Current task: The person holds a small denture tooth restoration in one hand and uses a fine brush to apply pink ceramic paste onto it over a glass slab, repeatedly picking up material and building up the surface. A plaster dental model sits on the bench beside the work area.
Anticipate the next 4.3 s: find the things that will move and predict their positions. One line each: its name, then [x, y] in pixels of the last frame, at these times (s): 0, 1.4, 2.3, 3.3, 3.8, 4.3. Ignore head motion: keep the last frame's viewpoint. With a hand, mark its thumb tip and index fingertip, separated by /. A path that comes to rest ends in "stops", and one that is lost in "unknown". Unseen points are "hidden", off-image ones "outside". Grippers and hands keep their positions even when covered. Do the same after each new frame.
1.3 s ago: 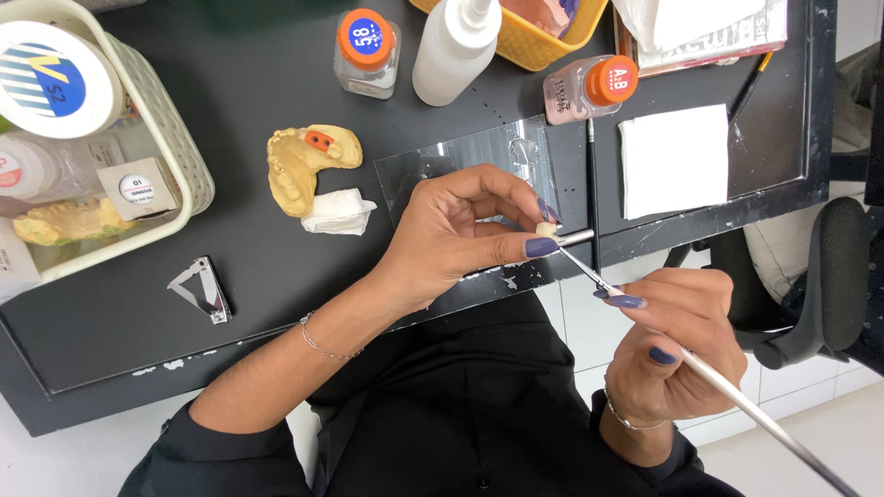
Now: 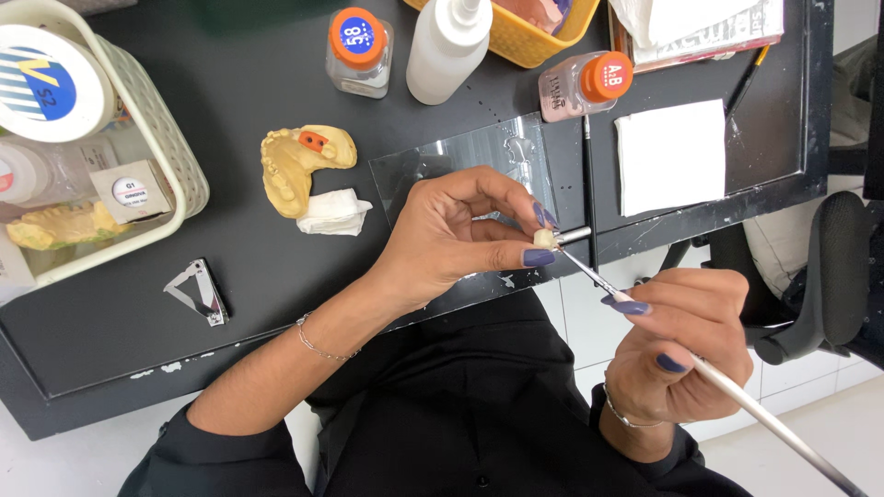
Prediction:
left hand: [532, 255]/[529, 219] [526, 247]/[524, 217] [524, 235]/[537, 211] [532, 267]/[554, 215] [534, 267]/[554, 214] [535, 264]/[556, 222]
right hand: [664, 356]/[641, 310] [660, 356]/[632, 312] [684, 367]/[653, 322] [687, 357]/[663, 308] [675, 354]/[652, 310] [664, 366]/[645, 318]

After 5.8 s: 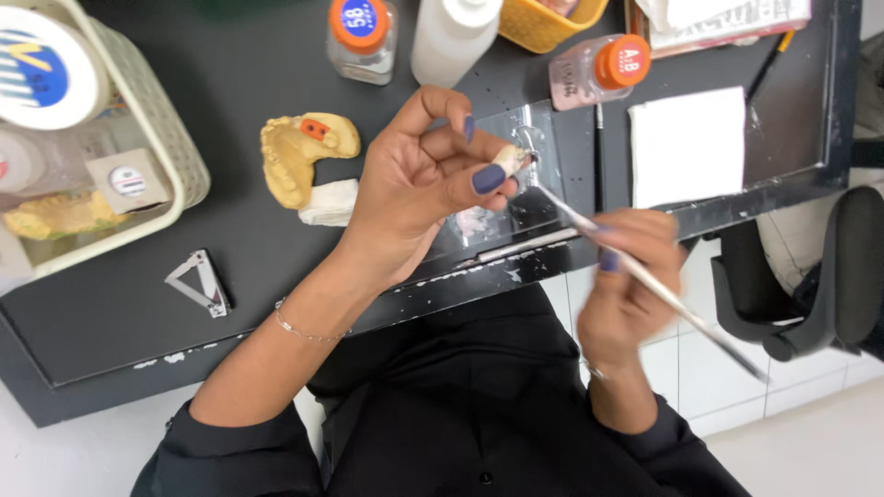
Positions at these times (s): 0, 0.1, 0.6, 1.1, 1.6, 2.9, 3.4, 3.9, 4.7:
small ivory dental bridge: [512, 159] [509, 148] [510, 146] [512, 147] [518, 168] [534, 206] [535, 208] [538, 213] [539, 214]
fine brush with pearl-white handle: [642, 276] [601, 251] [634, 247] [628, 247] [666, 248] [684, 310] [715, 336] [671, 340] [674, 345]
left hand: [492, 178]/[470, 134] [486, 168]/[450, 144] [485, 166]/[440, 163] [489, 169]/[445, 159] [503, 188]/[453, 170] [520, 228]/[475, 204] [522, 233]/[474, 202] [524, 238]/[479, 208] [524, 241]/[479, 208]
right hand: [607, 243]/[605, 233] [568, 236]/[560, 224] [566, 225]/[551, 222] [556, 224]/[544, 221] [649, 245]/[626, 249] [657, 292]/[655, 273] [690, 318]/[678, 287] [640, 303]/[631, 285] [640, 304]/[631, 286]

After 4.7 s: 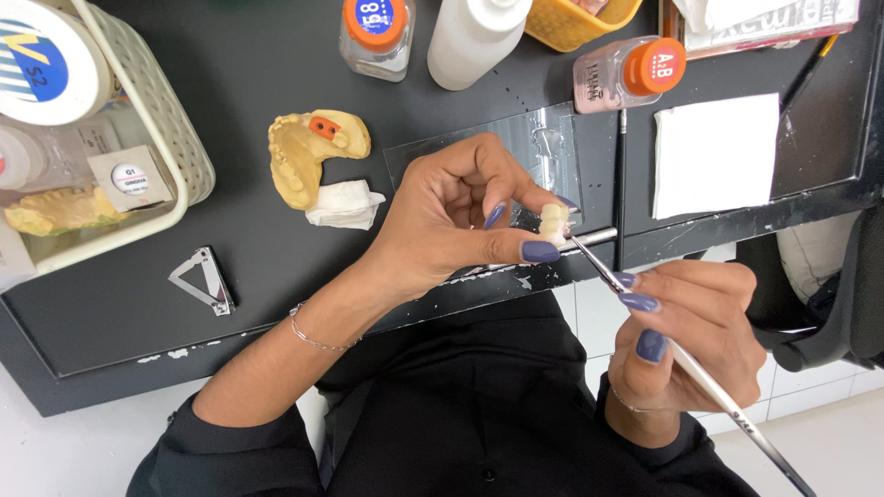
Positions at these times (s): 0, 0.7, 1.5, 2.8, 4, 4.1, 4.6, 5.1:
small ivory dental bridge: [554, 222] [550, 226] [552, 226] [549, 224] [468, 204] [474, 205] [490, 204] [496, 207]
fine brush with pearl-white handle: [688, 363] [680, 369] [686, 371] [686, 370] [644, 257] [647, 259] [648, 278] [641, 273]
left hand: [537, 249]/[491, 213] [534, 249]/[482, 215] [539, 253]/[487, 219] [530, 246]/[483, 213] [443, 208]/[410, 192] [451, 207]/[417, 190] [461, 202]/[427, 192] [466, 205]/[435, 193]
right hand: [654, 319]/[646, 299] [644, 317]/[636, 304] [660, 330]/[645, 312] [658, 328]/[652, 312] [605, 247]/[600, 240] [612, 254]/[605, 243] [610, 273]/[598, 255] [602, 267]/[596, 249]

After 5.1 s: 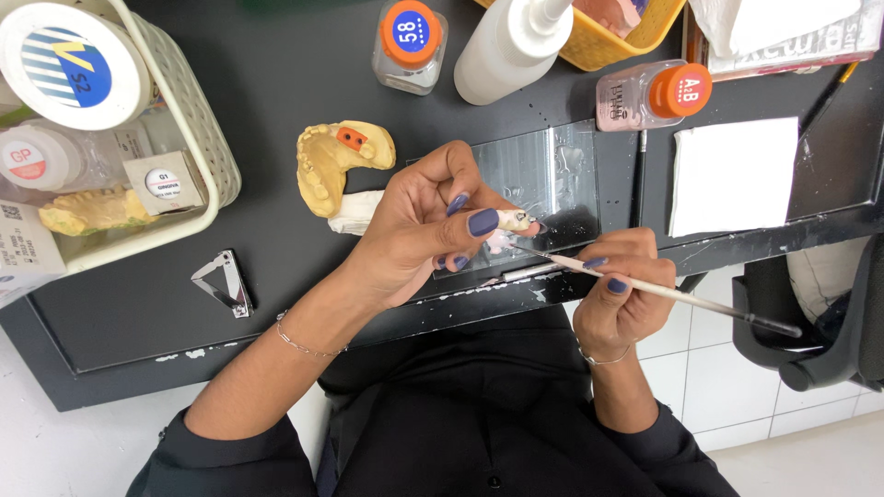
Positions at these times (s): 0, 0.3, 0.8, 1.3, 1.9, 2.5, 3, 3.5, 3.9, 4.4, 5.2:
small ivory dental bridge: [514, 220] [518, 217] [493, 209] [493, 207] [497, 207] [497, 202] [499, 210] [500, 209] [500, 208] [496, 202] [508, 202]
fine brush with pearl-white handle: [653, 289] [669, 273] [649, 267] [643, 261] [636, 257] [622, 280] [634, 297] [632, 317] [644, 314] [760, 302] [665, 279]
left hand: [485, 217]/[452, 203] [491, 221]/[452, 204] [470, 213]/[435, 200] [469, 208]/[436, 201] [474, 210]/[440, 200] [467, 204]/[439, 195] [476, 206]/[443, 200] [472, 202]/[440, 201] [474, 204]/[438, 200] [472, 200]/[436, 195] [483, 197]/[447, 195]
right hand: [614, 281]/[608, 263] [641, 268]/[624, 255] [620, 234]/[611, 221] [619, 233]/[610, 223] [615, 235]/[618, 222] [610, 270]/[620, 264] [618, 289]/[625, 279] [625, 305]/[619, 298] [633, 303]/[633, 282] [753, 289]/[744, 280] [645, 276]/[630, 261]

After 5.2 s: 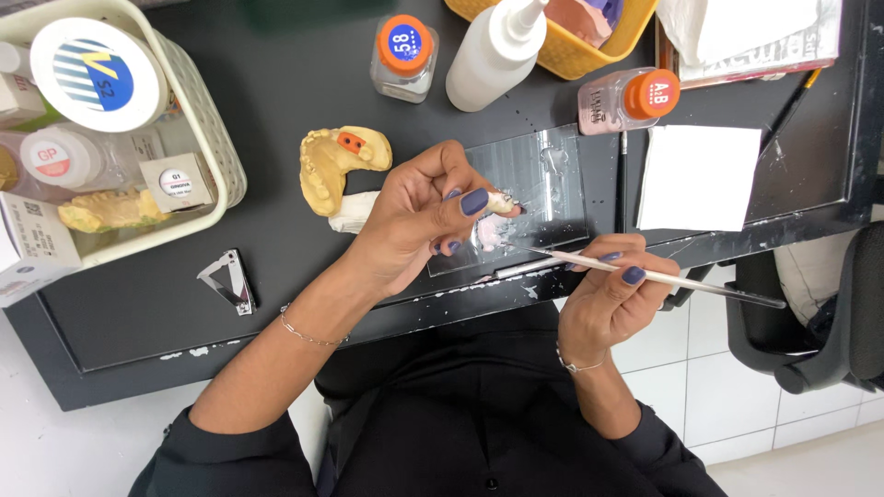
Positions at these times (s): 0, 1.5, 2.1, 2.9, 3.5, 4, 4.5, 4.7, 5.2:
small ivory dental bridge: [500, 203] [501, 201] [508, 206] [520, 274] [519, 278] [517, 276] [515, 279] [520, 279] [528, 299]
fine brush with pearl-white handle: [653, 276] [634, 276] [655, 264] [650, 366] [626, 389] [625, 387] [642, 387] [663, 384] [694, 382]
left hand: [476, 197]/[442, 198] [475, 197]/[444, 199] [478, 209]/[444, 202] [494, 276]/[460, 237] [492, 282]/[467, 243] [488, 278]/[468, 244] [499, 294]/[492, 234] [503, 306]/[509, 225] [513, 326]/[513, 246]
right hand: [633, 273]/[620, 261] [619, 271]/[610, 257] [657, 256]/[644, 268] [653, 368]/[651, 348] [619, 377]/[609, 360] [616, 372]/[605, 353] [636, 386]/[636, 362] [641, 384]/[637, 359] [645, 363]/[656, 352]

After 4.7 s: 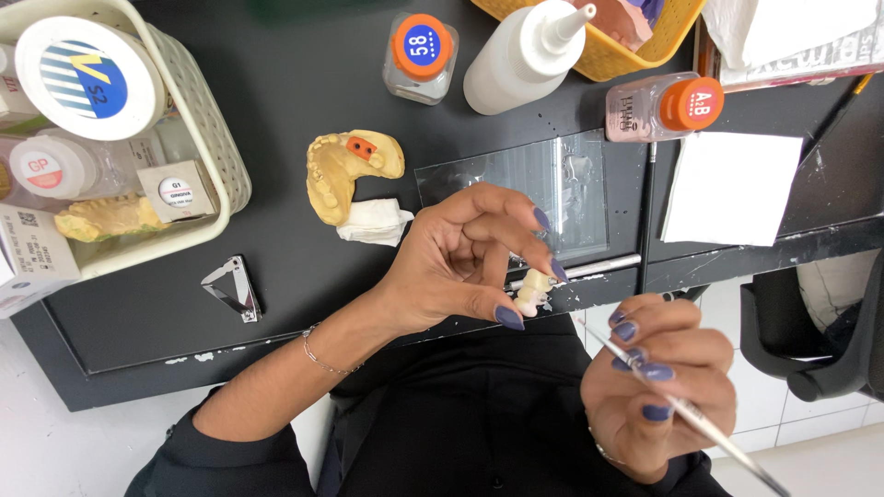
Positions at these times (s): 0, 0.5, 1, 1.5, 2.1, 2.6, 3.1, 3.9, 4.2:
small ivory dental bridge: [533, 291] [542, 313] [545, 310] [544, 302] [543, 293] [542, 287] stops
fine brush with pearl-white handle: [680, 407] [713, 407] [703, 414] [714, 414] [706, 401] [671, 408] [657, 412] stops
left hand: [515, 318]/[524, 233] [525, 339]/[527, 257] [527, 332]/[532, 256] [525, 324]/[523, 253] [523, 314]/[517, 253] [524, 309]/[518, 248] stops
right hand: [657, 406]/[654, 378] [662, 384]/[674, 371] [640, 384]/[658, 375] [665, 385]/[690, 376] [661, 377]/[674, 357] [654, 388]/[673, 377] [640, 384]/[652, 375] stops

